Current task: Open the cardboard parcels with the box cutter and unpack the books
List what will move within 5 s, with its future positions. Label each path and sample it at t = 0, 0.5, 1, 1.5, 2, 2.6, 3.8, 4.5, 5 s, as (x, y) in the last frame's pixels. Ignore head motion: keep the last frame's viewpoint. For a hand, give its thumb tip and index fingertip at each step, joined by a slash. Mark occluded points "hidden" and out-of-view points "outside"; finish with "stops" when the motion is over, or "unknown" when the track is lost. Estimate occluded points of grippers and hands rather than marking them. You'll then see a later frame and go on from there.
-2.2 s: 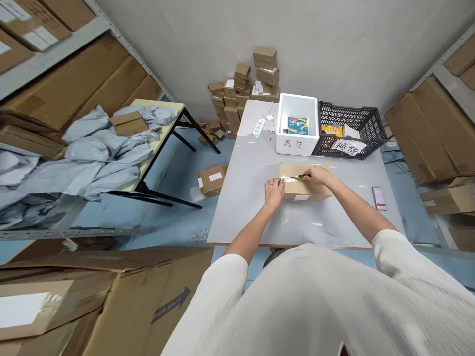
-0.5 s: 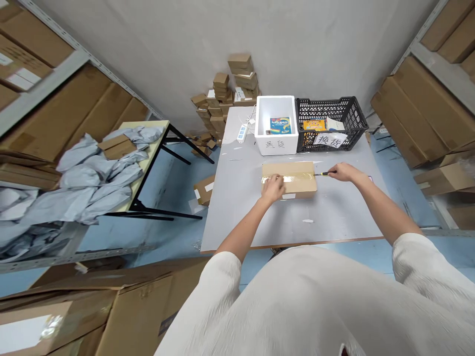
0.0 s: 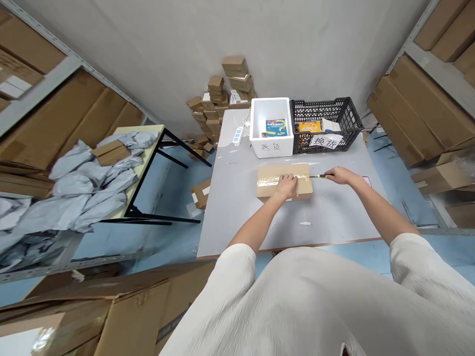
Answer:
black and yellow box cutter: (324, 176) (321, 178) (325, 186) (328, 188) (325, 182) (320, 181) (322, 175) (300, 167) (299, 170)
left hand: (296, 196)/(297, 181) (296, 197)/(298, 179) (296, 197)/(298, 181) (295, 198)/(297, 181) (292, 178)/(292, 169) (294, 182)/(292, 167) (293, 177)/(293, 166) (292, 194)/(290, 178) (282, 193)/(281, 179)
right hand: (324, 178)/(324, 179) (324, 178)/(327, 183) (319, 182)/(324, 188) (322, 185)/(327, 191) (324, 183)/(320, 181) (320, 184)/(317, 179) (321, 178)/(321, 175) (301, 171)/(300, 167) (300, 174)/(301, 172)

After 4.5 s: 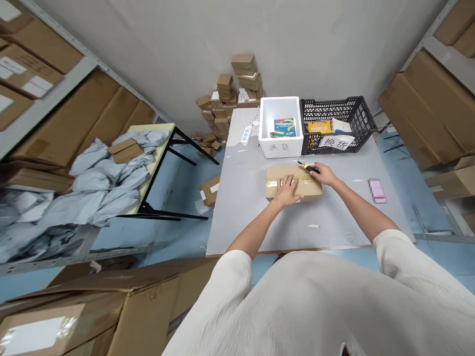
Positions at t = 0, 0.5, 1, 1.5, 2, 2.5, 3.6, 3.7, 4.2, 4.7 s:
brown cardboard parcel box: (293, 184) (290, 183) (290, 180) (290, 183) (285, 186) (280, 189) stops
black and yellow box cutter: (310, 168) (309, 172) (306, 183) (305, 179) (310, 175) (309, 189) (314, 188) (314, 188) (325, 194) (318, 193)
left hand: (302, 196)/(299, 179) (291, 194)/(290, 180) (278, 186)/(283, 181) (297, 190)/(289, 180) (296, 204)/(292, 179) (289, 204)/(289, 185) (291, 207)/(293, 190) (291, 207)/(293, 190) (294, 204)/(294, 186) (292, 188)/(294, 176)
right hand: (311, 172)/(310, 168) (310, 176)/(310, 173) (307, 187)/(308, 185) (305, 183)/(307, 181) (309, 178)/(311, 176) (307, 187)/(309, 187) (316, 188)/(315, 188) (315, 188)/(315, 188) (316, 193)/(322, 193) (319, 196)/(314, 190)

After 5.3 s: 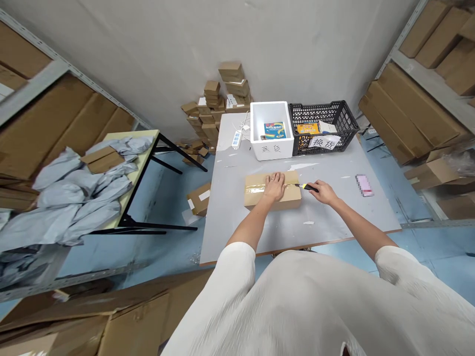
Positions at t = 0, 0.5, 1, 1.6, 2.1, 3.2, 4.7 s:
black and yellow box cutter: (310, 187) (311, 186) (316, 182) (330, 185) (333, 194) (330, 199) (330, 199)
left hand: (285, 183)/(284, 174) (285, 184)/(283, 176) (285, 185)/(283, 177) (284, 189)/(283, 178) (282, 189)/(281, 179) (262, 200)/(255, 190) (255, 217)/(253, 219)
right hand: (310, 191)/(306, 185) (312, 190)/(309, 183) (318, 186)/(316, 179) (330, 192)/(331, 188) (329, 201)/(332, 199) (293, 195)/(291, 183) (283, 184)/(292, 177)

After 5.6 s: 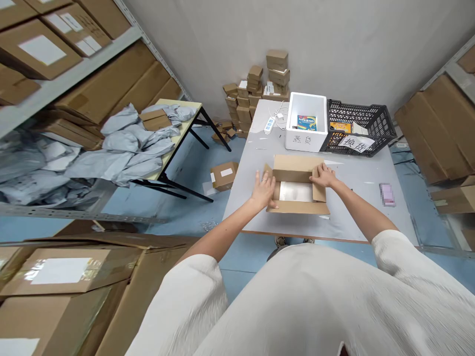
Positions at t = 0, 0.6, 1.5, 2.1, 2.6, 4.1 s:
white book: (296, 192) (296, 192) (296, 192) (299, 197) (298, 196) (353, 194)
translucent white wrapping paper: (296, 192) (296, 192) (296, 192) (299, 197) (298, 196) (353, 194)
right hand: (309, 177)/(316, 168) (333, 176)/(331, 167) (301, 191)/(294, 190) (290, 197)/(279, 194) (286, 192)/(281, 193) (356, 193)/(359, 188)

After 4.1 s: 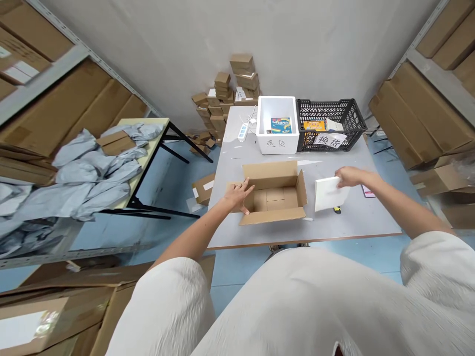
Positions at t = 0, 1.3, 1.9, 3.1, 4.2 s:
brown cardboard parcel box: (273, 194) (270, 189) (267, 178) (268, 162) (267, 160)
white book: (330, 193) (315, 198) stops
translucent white wrapping paper: (330, 193) (314, 197) (314, 197) (314, 197) (317, 194)
left hand: (250, 215)/(254, 186) (219, 194)/(222, 184) (247, 188)/(246, 175) (246, 177)/(246, 165) (298, 199)/(300, 194)
right hand: (333, 192)/(335, 186) (304, 207)/(299, 192) (296, 185)/(295, 169) (295, 172)/(296, 159) (322, 197)/(321, 190)

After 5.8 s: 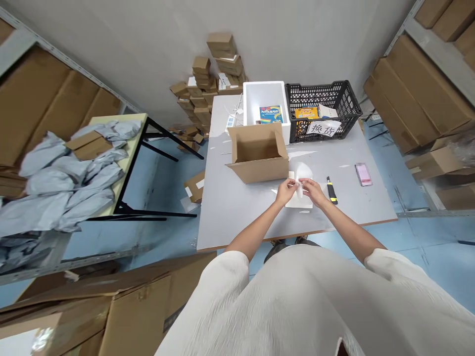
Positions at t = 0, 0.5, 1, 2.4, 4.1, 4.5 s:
translucent white wrapping paper: (302, 180) (290, 184) (279, 197) (263, 142) (255, 157) (255, 157)
left hand: (298, 184)/(297, 184) (282, 179)/(279, 182) (277, 196)/(276, 194) (248, 153)/(252, 146) (298, 204)/(297, 194) (297, 206)/(294, 194)
right hand: (301, 182)/(299, 181) (294, 186)/(296, 183) (278, 190)/(278, 185) (269, 147)/(265, 138) (310, 195)/(309, 190) (308, 194)/(311, 192)

